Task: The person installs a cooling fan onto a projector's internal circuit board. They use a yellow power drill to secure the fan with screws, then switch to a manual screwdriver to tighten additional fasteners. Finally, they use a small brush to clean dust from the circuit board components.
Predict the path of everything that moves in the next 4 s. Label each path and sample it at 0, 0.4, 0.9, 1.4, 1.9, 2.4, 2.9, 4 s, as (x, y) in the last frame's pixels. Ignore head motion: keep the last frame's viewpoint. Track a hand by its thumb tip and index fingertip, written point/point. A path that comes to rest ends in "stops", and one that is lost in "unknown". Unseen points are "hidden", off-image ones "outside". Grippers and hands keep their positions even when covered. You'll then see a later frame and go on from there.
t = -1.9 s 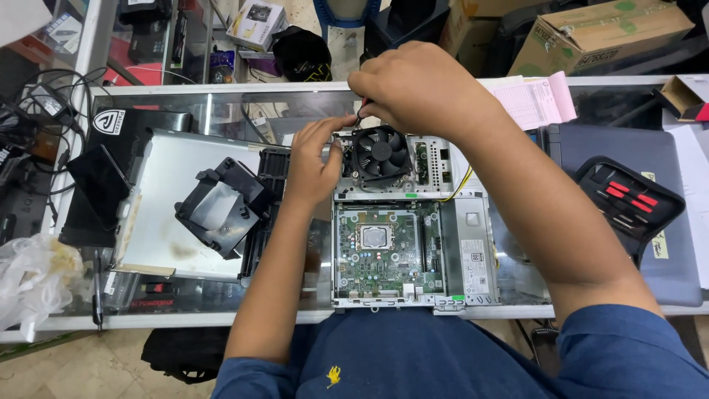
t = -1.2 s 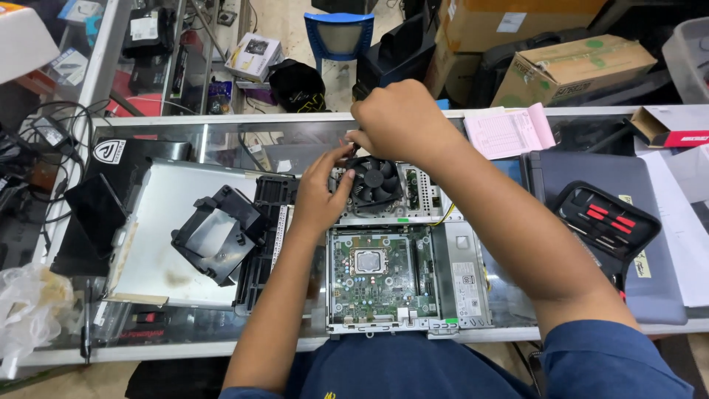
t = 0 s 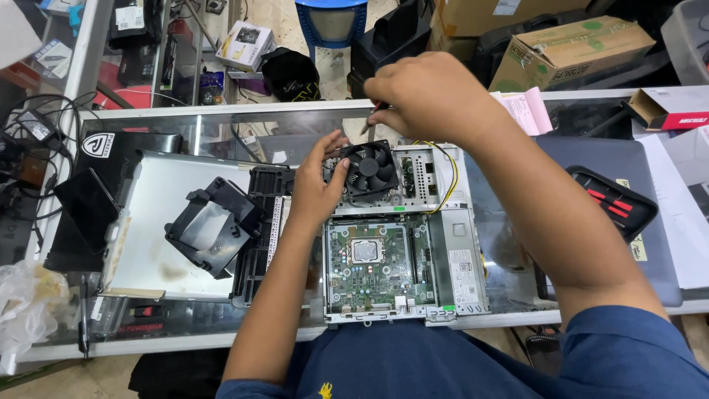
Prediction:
black cooling fan with heatsink: (368, 170) (377, 168) (380, 177) (386, 169) (387, 166) stops
red and black screwdriver: (371, 120) (412, 123) (405, 130) (399, 137) (402, 126) (406, 115) stops
left hand: (346, 161)/(341, 134) (394, 184)/(377, 139) (407, 196)/(379, 148) (406, 194)/(380, 140) (416, 169)/(392, 139) (413, 174)/(389, 133) (417, 176)/(386, 139) (413, 186)/(391, 142)
right hand: (374, 119)/(386, 103) (411, 128)/(424, 113) (411, 144)/(412, 123) (404, 132)/(410, 116) (402, 128)/(392, 100) (395, 121)/(408, 84) (403, 122)/(421, 92) (406, 125)/(417, 81)

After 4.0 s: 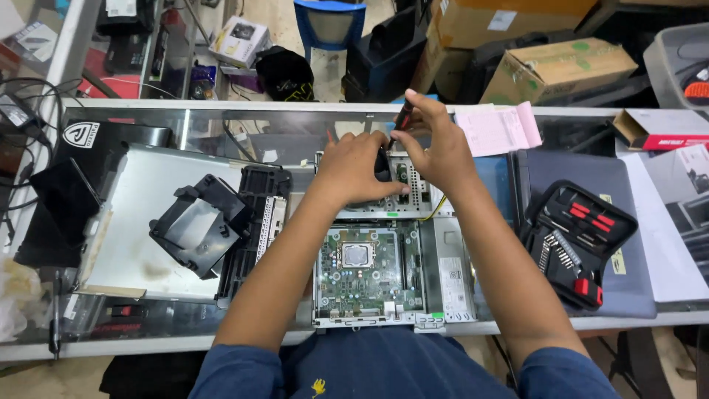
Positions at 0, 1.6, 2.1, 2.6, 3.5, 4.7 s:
red and black screwdriver: (400, 120) (396, 120) (397, 121) (501, 183) (470, 238) (467, 240)
left hand: (406, 192)/(386, 148) (391, 164)/(386, 145) (395, 165)/(387, 147) unknown
right hand: (401, 132)/(415, 89) (390, 127)/(394, 104) (394, 128)/(402, 103) (512, 179)/(533, 197) (473, 243)/(477, 247) (391, 11)/outside

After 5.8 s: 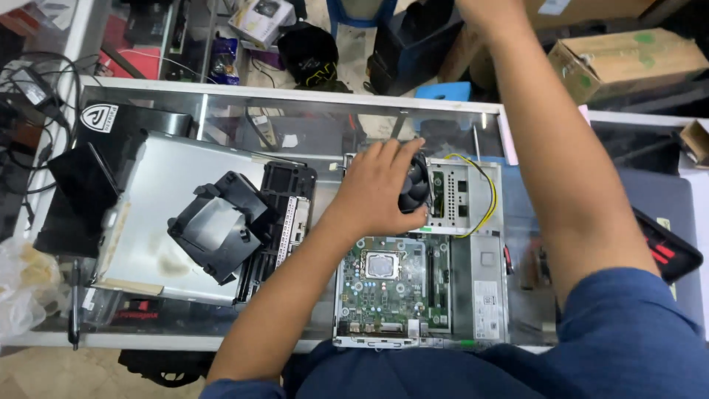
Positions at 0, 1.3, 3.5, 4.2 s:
left hand: (425, 211)/(421, 145) (388, 268)/(397, 218) outside (195, 207)/(194, 200)
right hand: (454, 4)/outside (448, 277)/(463, 297) (453, 287)/(465, 301) (448, 286)/(463, 301)

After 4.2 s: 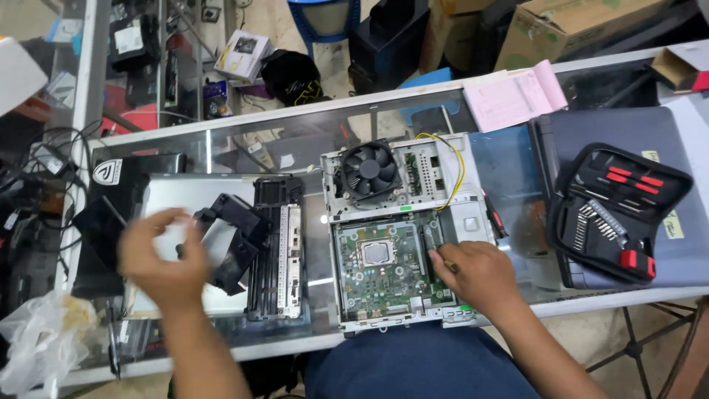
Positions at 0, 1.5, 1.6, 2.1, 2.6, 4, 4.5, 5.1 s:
small wooden-handled brush: (450, 266) (450, 249) (445, 241) (441, 253) (443, 257) (446, 231) (440, 237) (433, 261)
left hand: (183, 222)/(182, 216) (399, 269)/(353, 206) (402, 266)/(354, 206) (402, 260)/(357, 208) stops
right hand: (434, 254)/(451, 265) (434, 242)/(441, 248) (429, 234)/(435, 235) (427, 252)/(426, 246) (427, 257)/(433, 256) (434, 222)/(442, 231) (426, 229)/(437, 235) (423, 257)/(435, 259)

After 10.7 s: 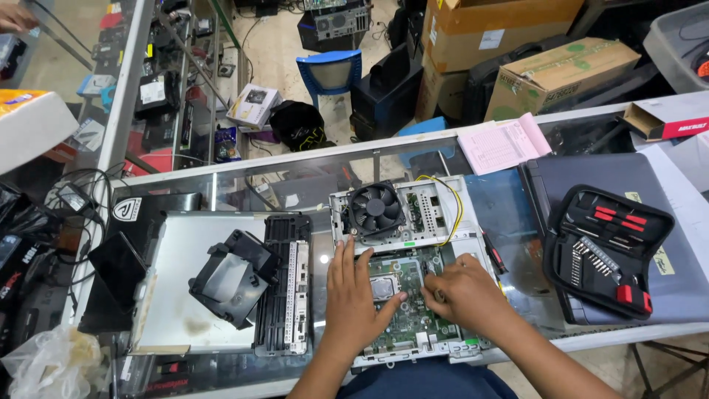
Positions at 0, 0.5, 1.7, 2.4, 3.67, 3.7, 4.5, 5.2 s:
small wooden-handled brush: (438, 295) (441, 295) (447, 278) (439, 282) (439, 278) (441, 282) (446, 280) (434, 314)
left hand: (406, 292)/(370, 248) (407, 295)/(369, 250) (405, 295)/(371, 251) (405, 295)/(371, 252) (369, 296)/(368, 251) stops
right hand: (424, 291)/(436, 296) (429, 290)/(439, 297) (432, 267)/(444, 278) (425, 277)/(438, 282) (428, 288)/(430, 278) (428, 289)/(430, 279) (431, 287)/(435, 281) (422, 324)/(425, 316)

